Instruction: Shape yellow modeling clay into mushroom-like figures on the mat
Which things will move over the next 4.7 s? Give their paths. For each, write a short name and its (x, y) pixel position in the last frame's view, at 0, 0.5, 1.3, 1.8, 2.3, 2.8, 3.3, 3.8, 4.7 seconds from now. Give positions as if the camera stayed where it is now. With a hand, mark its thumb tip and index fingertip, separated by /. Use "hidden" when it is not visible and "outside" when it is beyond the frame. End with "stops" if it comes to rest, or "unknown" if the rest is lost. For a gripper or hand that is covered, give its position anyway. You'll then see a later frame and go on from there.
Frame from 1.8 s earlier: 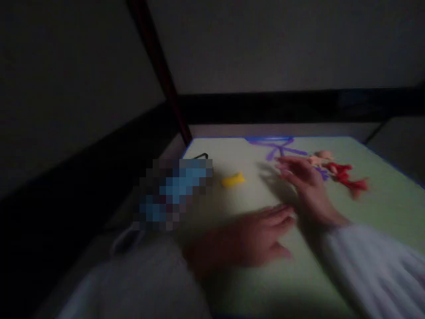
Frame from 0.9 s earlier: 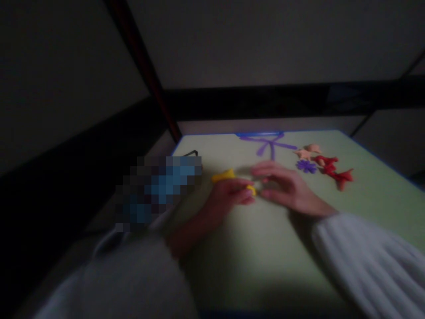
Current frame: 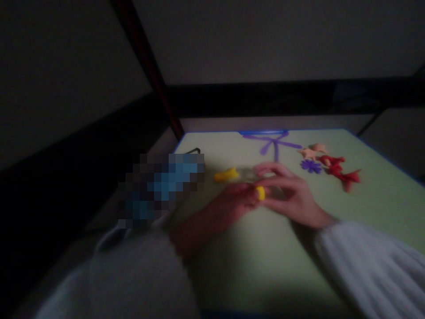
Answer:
left hand: (261, 193)/(266, 197) (258, 185)/(260, 190) (241, 177)/(241, 178) (243, 178)/(243, 180) (242, 179)/(243, 181) (245, 179)/(246, 180) (247, 187)/(251, 188) (273, 239)/(272, 201) (264, 227)/(265, 192)
right hand: (257, 202)/(253, 190) (259, 199)/(254, 186) (253, 178)/(248, 165) (262, 174)/(256, 166) (253, 177)/(249, 165) (253, 182)/(244, 167) (264, 170)/(256, 165) (270, 168)/(266, 161) (276, 173)/(272, 164)

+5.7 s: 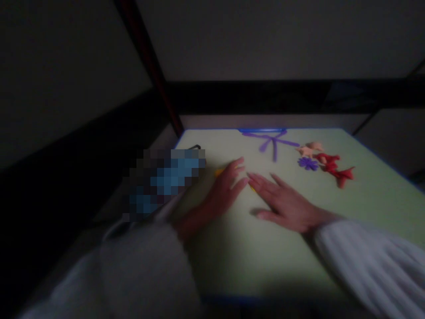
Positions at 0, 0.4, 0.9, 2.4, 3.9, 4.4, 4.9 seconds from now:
left hand: (247, 179)/(245, 162) (247, 178)/(246, 163) (255, 194)/(254, 172) (260, 194)/(261, 173) (264, 192)/(264, 192) (254, 200)/(266, 190) (245, 170)/(246, 174)
right hand: (257, 217)/(248, 180) (254, 227)/(245, 185) (266, 210)/(258, 175) (266, 199)/(256, 174) (268, 185)/(260, 177) (271, 183)/(261, 173) (258, 235)/(246, 190)

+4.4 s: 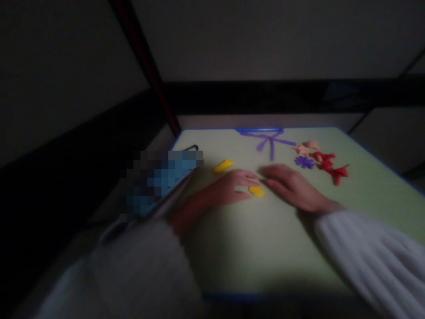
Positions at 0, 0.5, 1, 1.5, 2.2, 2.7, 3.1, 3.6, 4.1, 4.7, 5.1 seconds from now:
small yellow clay piece: (256, 191) (255, 192) (253, 193) (252, 197) (262, 197) (260, 200) (260, 195) (258, 198) (258, 197) (258, 195) (261, 203)
left hand: (252, 199)/(263, 188) (242, 170)/(244, 173) (244, 169)/(246, 173) (246, 170)/(248, 174) (249, 179)/(251, 179) (252, 188)/(255, 188) (261, 241)/(275, 213) (259, 245)/(274, 215) (260, 242)/(271, 214) (260, 237)/(272, 212) (260, 232)/(267, 200)
right hand: (268, 182)/(259, 172) (255, 234)/(244, 189) (255, 195)/(248, 191) (256, 199)/(245, 198) (263, 185)/(267, 194) (271, 191)/(265, 194) (277, 188)/(260, 178) (266, 192)/(250, 178) (268, 184)/(253, 173) (291, 161)/(276, 158) (284, 162)/(274, 160)

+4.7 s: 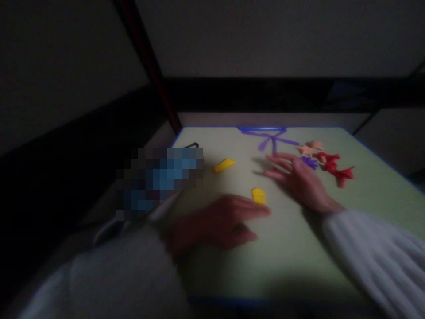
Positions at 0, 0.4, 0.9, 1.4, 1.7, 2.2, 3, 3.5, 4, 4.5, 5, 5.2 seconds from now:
small yellow clay piece: (258, 197) (262, 205) (262, 205) (259, 199) (261, 203) (264, 202) (259, 197) (256, 189) (255, 188) stops
left hand: (259, 241)/(273, 215) (260, 235)/(267, 202) (266, 232)/(272, 194) (262, 215)/(265, 180) (263, 226)/(270, 193) (261, 227)/(271, 195) (247, 184)/(252, 189) (254, 192)/(254, 188) (249, 190)/(254, 188) (249, 192)/(253, 190) (250, 192)/(255, 184) (251, 189)/(253, 185)
right hand: (294, 162)/(278, 159) (287, 163)/(276, 160) (287, 161)/(276, 159) (291, 158)/(279, 157) (287, 161)/(277, 160) (287, 160)/(280, 160) (261, 195)/(250, 193) (259, 183)/(261, 179) (256, 190)/(257, 193) (257, 191)/(259, 196) (255, 191)/(256, 191) (255, 192)/(259, 194)

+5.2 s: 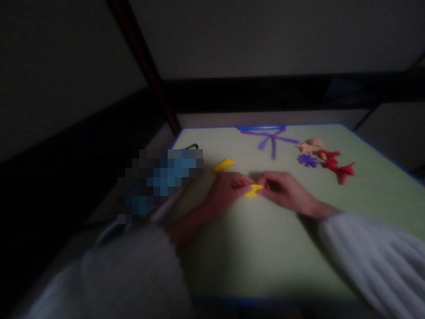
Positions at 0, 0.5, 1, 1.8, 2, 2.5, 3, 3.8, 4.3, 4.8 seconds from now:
left hand: (251, 188)/(254, 185) (251, 191)/(254, 190) (251, 191)/(254, 191) (250, 193)/(253, 194) (252, 198)/(255, 195) (248, 202)/(253, 197) (258, 228)/(263, 193) (252, 202)/(254, 190) (249, 191)/(253, 193) (248, 191)/(255, 190)
right hand: (256, 191)/(259, 193) (257, 194)/(257, 190) (259, 187)/(260, 183) (265, 206)/(252, 196) (266, 206)/(252, 199) (264, 210)/(253, 201) (272, 192)/(262, 189) (264, 197)/(256, 193) (258, 191)/(256, 192) (257, 192)/(255, 193)

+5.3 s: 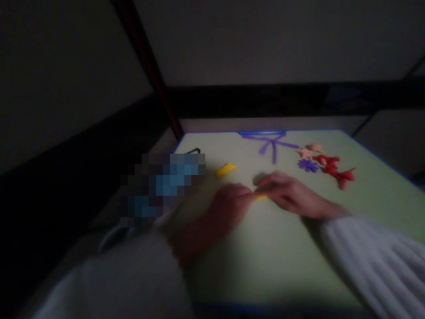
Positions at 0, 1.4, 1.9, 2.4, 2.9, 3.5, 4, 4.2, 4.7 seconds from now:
left hand: (253, 200)/(256, 204) (277, 241)/(272, 196) (251, 190)/(254, 191) (256, 196)/(258, 200) (245, 188)/(252, 187) (253, 205)/(263, 206) (253, 204)/(264, 205) (254, 205)/(265, 207) (253, 200)/(263, 204)
right hand: (269, 196)/(255, 197) (278, 185)/(265, 179) (260, 197)/(261, 197) (260, 193)/(262, 194) (272, 211)/(266, 205) (270, 210)/(270, 212) (265, 208)/(272, 209) (264, 203)/(271, 208) (262, 203)/(273, 198)

